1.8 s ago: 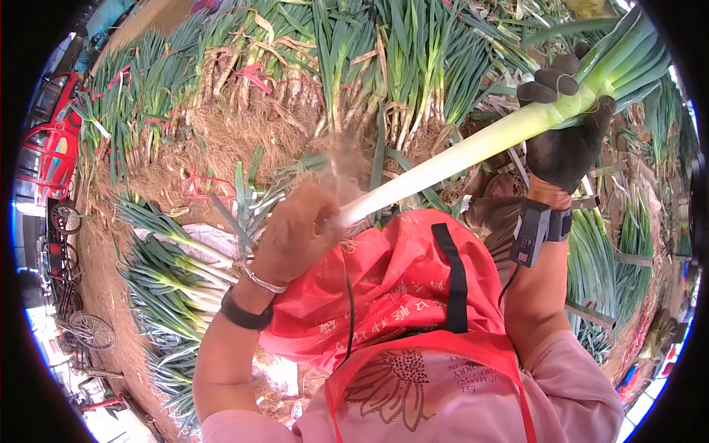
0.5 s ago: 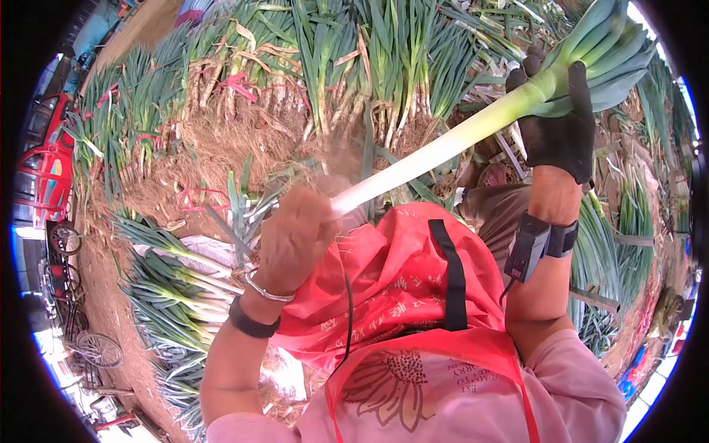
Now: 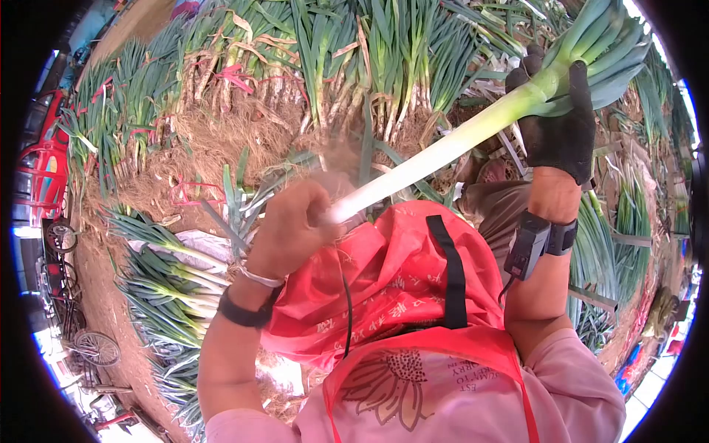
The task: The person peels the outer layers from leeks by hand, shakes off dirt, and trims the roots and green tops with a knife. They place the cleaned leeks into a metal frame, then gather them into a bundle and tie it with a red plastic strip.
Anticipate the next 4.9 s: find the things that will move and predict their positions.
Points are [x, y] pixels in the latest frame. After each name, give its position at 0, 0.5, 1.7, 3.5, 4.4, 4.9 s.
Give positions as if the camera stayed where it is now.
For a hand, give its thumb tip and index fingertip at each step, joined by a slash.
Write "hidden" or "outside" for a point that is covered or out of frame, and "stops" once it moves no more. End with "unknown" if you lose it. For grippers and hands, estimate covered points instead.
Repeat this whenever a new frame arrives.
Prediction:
peeled leek: [482, 126] [480, 129] [488, 87] hidden [611, 180] [595, 177]
left hand: [339, 229]/[322, 212] [339, 242]/[341, 238] [192, 241]/[181, 227] unknown
right hand: [583, 66]/[561, 56] [558, 69]/[542, 66] [562, 57]/[550, 51] unknown

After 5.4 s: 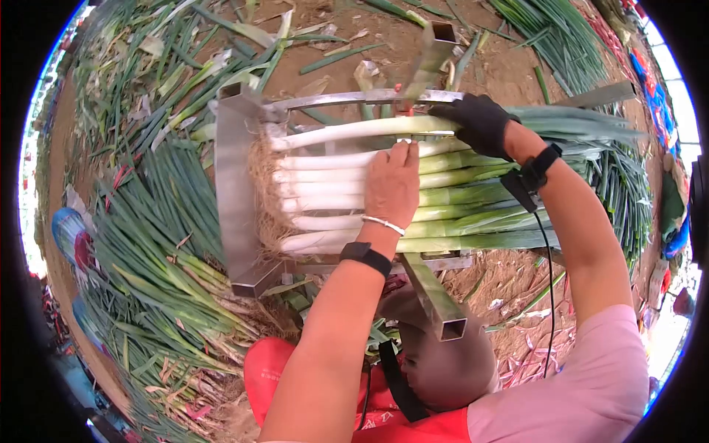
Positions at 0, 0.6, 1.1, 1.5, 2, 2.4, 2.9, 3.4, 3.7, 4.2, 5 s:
peeled leek: [415, 124] [403, 134] [416, 134] [413, 134] [414, 133] [412, 132] [407, 125] [344, 199] [344, 199] hidden hidden
left hand: [408, 171]/[413, 146] [411, 169]/[410, 135] [412, 171]/[402, 141] [272, 132]/[283, 123] [271, 135]/[269, 137] [303, 167]/[317, 118] [331, 199]/[332, 146] outside outside outside outside
right hand: [459, 127]/[431, 112] [447, 138]/[441, 129] [443, 139]/[446, 129] [443, 141]/[442, 124] [443, 141]/[442, 124] [440, 141]/[440, 126] [440, 134]/[439, 119] [474, 382]/[428, 262] outside [225, 364]/[222, 359] [196, 338]/[187, 325]

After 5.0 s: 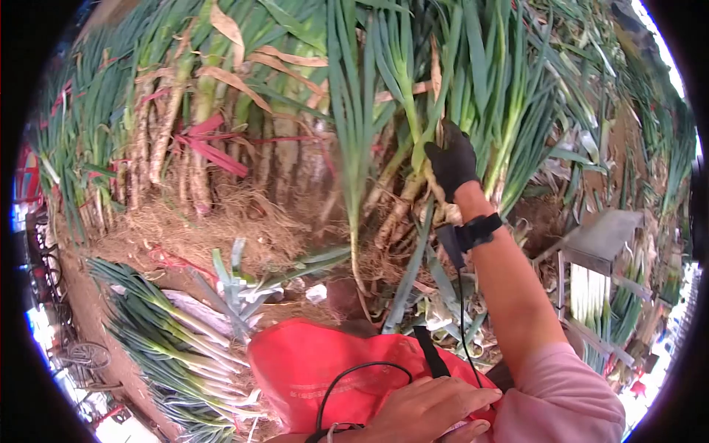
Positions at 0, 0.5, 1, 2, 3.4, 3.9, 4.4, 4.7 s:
bundle of unpeeled leeks: [255, 100] [255, 100] [255, 100] [255, 100] [255, 100] [255, 100] [261, 84] [268, 74]
red plastic strip: [205, 142] [205, 142] [205, 142] [205, 142] [188, 151] [223, 142] [188, 144] [176, 155]
unpeeled leek with dirty stalk: [179, 89] [179, 89] [183, 85] [148, 121] stops
left hand: [484, 427]/[501, 393] [434, 427]/[439, 397] [146, 161]/[139, 155] [146, 186]/[142, 170] [156, 161]/[154, 155] [209, 131]/[206, 125] [166, 140]/[174, 161] [260, 196]/[252, 213]
right hand: [427, 143]/[440, 126] [259, 131]/[261, 118] [310, 197]/[311, 184] [386, 264]/[384, 247] [423, 287]/[422, 274] [408, 291]/[407, 274] [411, 297]/[409, 280] [356, 241]/[351, 205]

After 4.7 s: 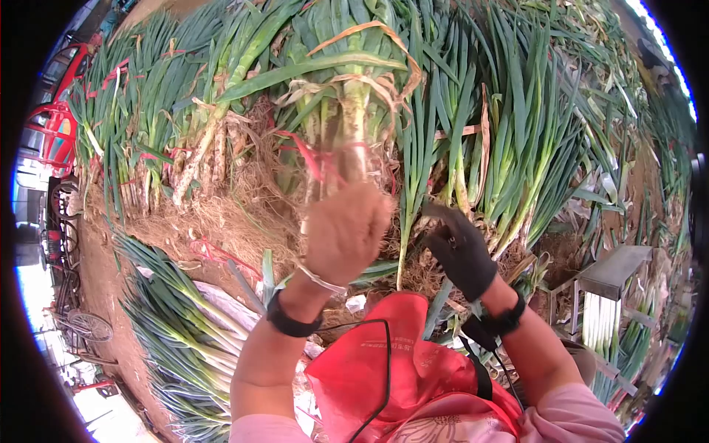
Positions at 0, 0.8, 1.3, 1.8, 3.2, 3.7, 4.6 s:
bundle of unpeeled leeks: [346, 100] [334, 113] stops
red plastic strip: [310, 153] [314, 135] [305, 143] [289, 169] [478, 235] [334, 322] [343, 306]
long knife with red handle: hidden hidden hidden hidden [273, 362] [273, 362] [261, 326]
thick leek with broad leaves: [354, 105] hidden hidden [338, 128] stops
left hand: [381, 197]/[369, 210] [288, 148]/[283, 127] [283, 146]/[285, 147] [291, 194]/[291, 189] [389, 352]/[389, 350] [365, 352]/[362, 341] [318, 342]/[311, 349]
right hand: [429, 245]/[426, 217] [337, 88]/[325, 100] [325, 109]/[313, 111] [312, 172]/[308, 163] [629, 269]/[638, 252] [471, 344]/[468, 327] [460, 350]/[458, 337]

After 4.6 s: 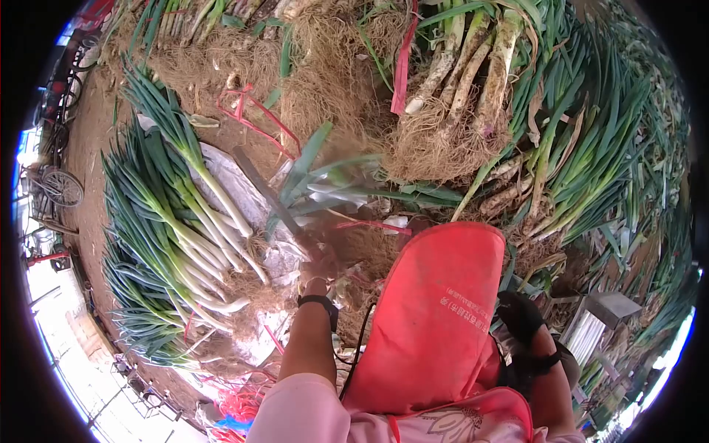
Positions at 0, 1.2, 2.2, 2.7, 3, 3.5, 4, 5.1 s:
long knife with red handle: [282, 213] [655, 65] outside outside outside stops
thick leek with broad leaves: [504, 39] [504, 39] [504, 39] [522, 49] [534, 57] [589, 230] [608, 298] [607, 315]
left hand: [328, 256]/[314, 263] [506, 157]/[515, 112] [481, 148]/[490, 106] [498, 139]/[496, 93] [539, 183]/[542, 155] [627, 230]/[614, 213] [619, 413]/[643, 384] unknown
right hand: [502, 311]/[502, 297] [626, 138]/[630, 113] [578, 29]/[571, 21] [581, 53]/[590, 8] [558, 119]/[554, 110] [579, 376]/[603, 352] [600, 415]/[628, 378] [526, 440]/[547, 412]

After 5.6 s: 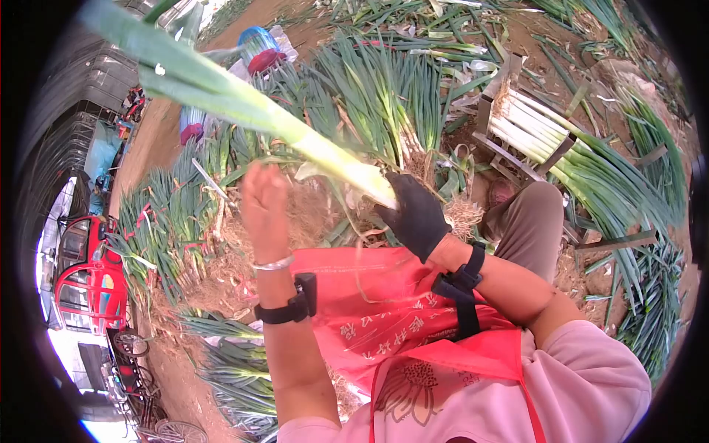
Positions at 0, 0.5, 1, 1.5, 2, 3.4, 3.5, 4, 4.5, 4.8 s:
thick leek with broad leaves: [310, 144] [276, 177] [289, 193] [305, 193] [306, 185] [235, 208] [230, 215] [220, 196] [225, 218] [199, 220]
left hand: [288, 177]/[284, 169] [253, 157]/[261, 136] [275, 178]/[268, 165] [296, 182]/[300, 152] [299, 174]/[296, 162] [183, 180]/[188, 190] [172, 187]/[177, 197] [162, 167]/[173, 157] [166, 179]/[168, 193] [139, 202]/[145, 209]
right hand: [376, 210]/[382, 181] [321, 211]/[331, 195] [341, 205]/[347, 203] [318, 227]/[311, 190] [330, 228]/[334, 207] [457, 266]/[454, 258] [477, 274]/[473, 265] [321, 251]/[305, 203] [423, 285]/[430, 275] [472, 263]/[470, 249]

